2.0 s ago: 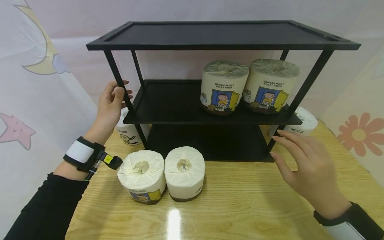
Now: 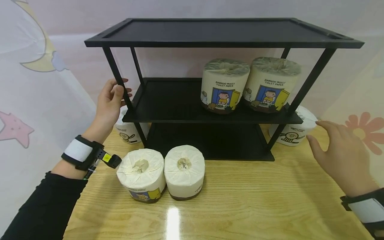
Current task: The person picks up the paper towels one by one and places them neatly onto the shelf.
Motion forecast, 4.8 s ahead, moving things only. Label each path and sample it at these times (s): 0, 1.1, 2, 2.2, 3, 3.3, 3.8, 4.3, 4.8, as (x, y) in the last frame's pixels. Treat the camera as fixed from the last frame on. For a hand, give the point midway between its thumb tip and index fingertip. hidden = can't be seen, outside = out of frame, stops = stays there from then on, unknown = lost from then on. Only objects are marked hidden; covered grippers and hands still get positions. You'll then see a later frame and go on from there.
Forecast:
white wrapped paper roll with black doodle: (295, 127) (295, 127) (293, 126) (293, 126) (295, 125) (298, 128) (303, 137) (303, 146) (297, 156)
right hand: (321, 131) (308, 127) (295, 127) (298, 128) (303, 133) (303, 134) (308, 140) (310, 153) (307, 166)

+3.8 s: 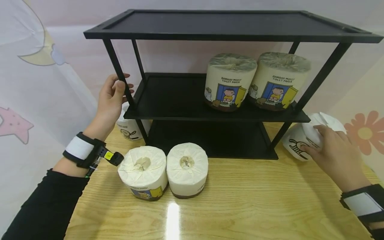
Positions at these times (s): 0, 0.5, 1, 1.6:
white wrapped paper roll with black doodle: (313, 137) (313, 147) (307, 157) (294, 160)
right hand: (314, 140) (316, 153) (314, 166) (300, 170)

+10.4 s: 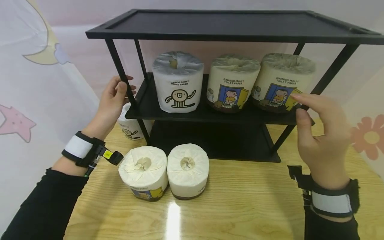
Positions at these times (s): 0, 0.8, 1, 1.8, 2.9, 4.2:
cream wrapped paper roll with colorful cartoon: (188, 171) (188, 171) (188, 171) (188, 171) (188, 171) (212, 176)
left hand: (132, 80) (134, 81) (134, 82) (132, 96) (198, 190) (219, 184)
right hand: (306, 99) (332, 110) (313, 115) (290, 122) (294, 122) (294, 123)

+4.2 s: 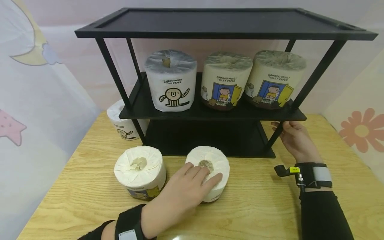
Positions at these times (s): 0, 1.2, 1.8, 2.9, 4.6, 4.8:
cream wrapped paper roll with colorful cartoon: (208, 174) (239, 158) (247, 150) (244, 140) (247, 134) (247, 133)
left hand: (215, 181) (251, 165) (254, 158) (253, 144) (254, 134) (255, 132)

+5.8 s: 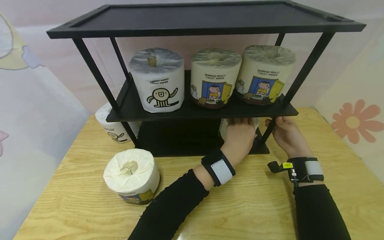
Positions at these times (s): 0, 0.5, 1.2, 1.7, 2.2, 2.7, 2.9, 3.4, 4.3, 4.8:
left hand: (257, 125) (255, 127) (249, 123) (256, 126) (260, 123) (257, 124) (254, 126) (255, 127) (259, 146) (263, 180)

